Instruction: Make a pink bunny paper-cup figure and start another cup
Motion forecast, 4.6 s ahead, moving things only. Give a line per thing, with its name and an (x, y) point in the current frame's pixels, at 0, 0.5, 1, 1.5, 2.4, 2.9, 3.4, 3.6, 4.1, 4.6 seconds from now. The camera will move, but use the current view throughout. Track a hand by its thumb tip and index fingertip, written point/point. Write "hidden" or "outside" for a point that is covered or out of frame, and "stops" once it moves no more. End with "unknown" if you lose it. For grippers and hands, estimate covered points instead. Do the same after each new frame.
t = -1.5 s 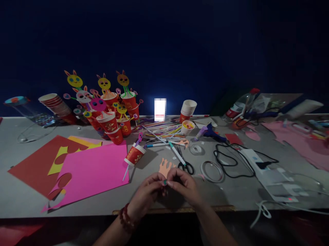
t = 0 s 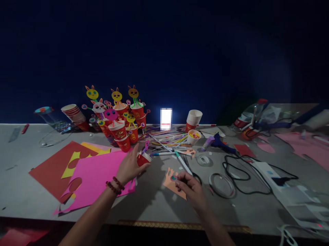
red paper cup with pink bunny head, purple arms and straw: (143, 159) (149, 175) (155, 188) (155, 190) (156, 192) (155, 192) (156, 193) stops
small pink paper circle with teal heart: (174, 178) (176, 169) (173, 163) (174, 164) (175, 164) (176, 165) (175, 164) (174, 164) (174, 166) (176, 167)
left hand: (148, 162)/(140, 145) (151, 174)/(146, 155) (158, 187)/(152, 163) (158, 189)/(152, 163) (157, 189)/(153, 163) (158, 188)/(154, 165) (158, 190)/(153, 164) (158, 190)/(153, 164) (160, 191)/(155, 166) (161, 194)/(156, 167)
right hand: (175, 179)/(177, 182) (179, 170)/(179, 172) (177, 165)/(180, 169) (176, 164)/(179, 169) (176, 165)/(177, 169) (178, 164)/(178, 167) (175, 165)/(176, 168) (175, 166)/(174, 167) (174, 166)/(173, 168) (174, 168)/(174, 171)

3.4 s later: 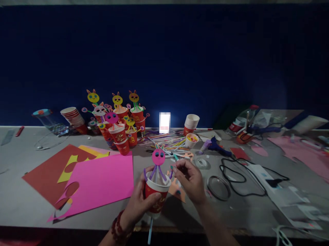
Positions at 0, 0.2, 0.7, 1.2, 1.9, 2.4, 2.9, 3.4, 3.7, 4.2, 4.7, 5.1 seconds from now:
red paper cup with pink bunny head, purple arms and straw: (156, 195) (156, 195) (157, 195) (158, 196) (158, 196) (158, 196) (159, 196) (159, 195) (153, 194) (148, 194) (151, 191) (151, 188)
small pink paper circle with teal heart: (174, 166) (173, 166) (174, 168) (175, 169) (176, 170) (176, 170) (176, 169) (176, 168) (168, 167) (161, 170) (162, 174) (162, 173)
left hand: (158, 192)/(153, 167) (159, 192)/(153, 167) (160, 193)/(155, 168) (162, 196)/(156, 169) (162, 198)/(154, 169) (161, 197)/(155, 169) (163, 198)/(156, 170) (162, 196)/(157, 169) (154, 192)/(148, 167) (149, 190)/(142, 171) (154, 186)/(149, 169) (154, 185)/(149, 167)
right hand: (174, 167)/(175, 170) (174, 168)/(174, 169) (173, 168)/(173, 170) (173, 170)/(174, 173) (174, 168)/(175, 174) (175, 168)/(175, 173) (175, 168)/(175, 174) (173, 169)/(174, 171) (180, 174)/(178, 173) (190, 199)/(177, 191) (185, 192)/(180, 194) (184, 191)/(182, 191)

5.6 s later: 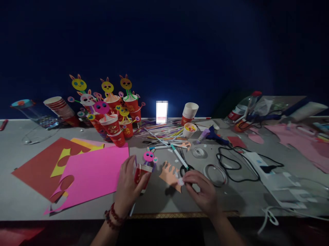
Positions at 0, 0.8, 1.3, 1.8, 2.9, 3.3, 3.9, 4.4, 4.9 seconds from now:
small pink paper circle with teal heart: (156, 160) (152, 151) stops
small pink paper circle with teal heart: (181, 182) (173, 186) (172, 184) (170, 184) (170, 184) (171, 187) stops
left hand: (146, 173)/(137, 156) (172, 187)/(172, 193) (171, 185)/(170, 191) (168, 184)/(168, 191) (169, 183)/(167, 190) (169, 186)/(167, 190) (167, 183)/(165, 188) (168, 183)/(165, 188) (169, 186)/(166, 189)
right hand: (186, 181)/(183, 183) (179, 187)/(175, 187) (176, 184)/(176, 184) (174, 185)/(172, 187) (183, 174)/(179, 172) (178, 188)/(174, 189) (177, 185)/(175, 184) (169, 191)/(172, 184) (173, 196)/(175, 184)

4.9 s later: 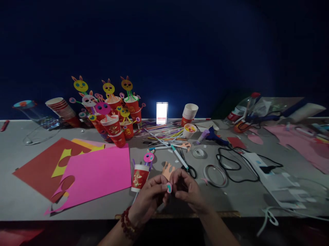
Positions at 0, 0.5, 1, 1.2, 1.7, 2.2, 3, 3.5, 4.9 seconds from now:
small pink paper circle with teal heart: (153, 151) (153, 151) (153, 151) (153, 151) (153, 151) (153, 151) (153, 151) (153, 151) (156, 162)
small pink paper circle with teal heart: (169, 188) (170, 191) (172, 182) (170, 183) (170, 186) (170, 188) (170, 192) (167, 193) (174, 177)
left hand: (169, 186)/(167, 189) (170, 188)/(166, 192) (166, 185)/(163, 186) (169, 188)/(165, 188) (169, 190)/(167, 188) (169, 193)/(164, 186) (164, 191)/(165, 189) (168, 193)/(162, 191) (135, 171)/(130, 162)
right hand: (174, 196)/(176, 184) (171, 187)/(175, 188) (174, 180)/(177, 184) (173, 180)/(175, 185) (170, 185)/(173, 188) (171, 187)/(174, 190) (172, 188)/(175, 192) (174, 188)/(177, 194) (177, 177)/(179, 182)

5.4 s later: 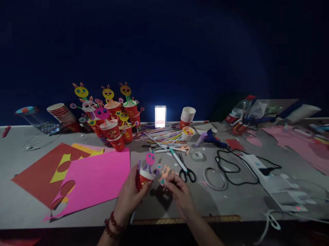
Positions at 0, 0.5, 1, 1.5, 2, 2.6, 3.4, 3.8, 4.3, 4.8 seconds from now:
red paper cup with pink bunny head, purple arms and straw: (145, 180) (158, 191) (161, 194) (167, 195) (166, 195) (166, 199) (170, 214) (170, 213) (169, 211) (165, 199)
small pink paper circle with teal heart: (159, 167) (169, 167) (174, 168) (183, 169) (183, 170) (188, 180) (195, 197) (194, 197) (193, 195) (183, 181)
small pink paper circle with teal heart: (163, 182) (165, 187) (175, 179) (170, 177) (166, 177) (169, 180) (166, 176) (165, 176) stops
left hand: (149, 181)/(141, 165) (152, 182)/(153, 172) (150, 172)/(158, 178) (160, 178)/(166, 182) (162, 178)/(167, 180) (167, 182)/(168, 187) (167, 182)/(172, 181) (167, 181)/(172, 175) (166, 180)/(171, 172) unknown
right hand: (165, 181)/(167, 185) (171, 186)/(171, 191) (180, 180)/(180, 185) (175, 181)/(174, 185) (171, 182)/(170, 184) (171, 177)/(175, 180) (168, 172)/(171, 175) (166, 171)/(169, 174) (164, 170)/(168, 174) (164, 169)/(166, 173)

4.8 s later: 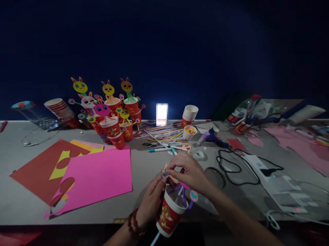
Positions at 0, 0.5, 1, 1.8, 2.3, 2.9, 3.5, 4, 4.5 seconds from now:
red paper cup with pink bunny head, purple arms and straw: (167, 200) (163, 189) (163, 168) (168, 163) (168, 162) (168, 163) (169, 162) (169, 162) (164, 162)
small pink paper circle with teal heart: (185, 182) (177, 170) (178, 152) (183, 152) (183, 152) (184, 153) (184, 151) (186, 152) (179, 153)
small pink paper circle with teal heart: (165, 174) (149, 163) (150, 149) (155, 147) (155, 146) (155, 146) (155, 145) (155, 146) (151, 149)
right hand: (166, 170)/(168, 173) (184, 179)/(182, 167) (163, 170)/(162, 151) (166, 165)/(168, 150) (166, 165)/(169, 150) (166, 166)/(169, 151) (167, 166)/(169, 150) (167, 168)/(168, 152) (175, 158)/(173, 149)

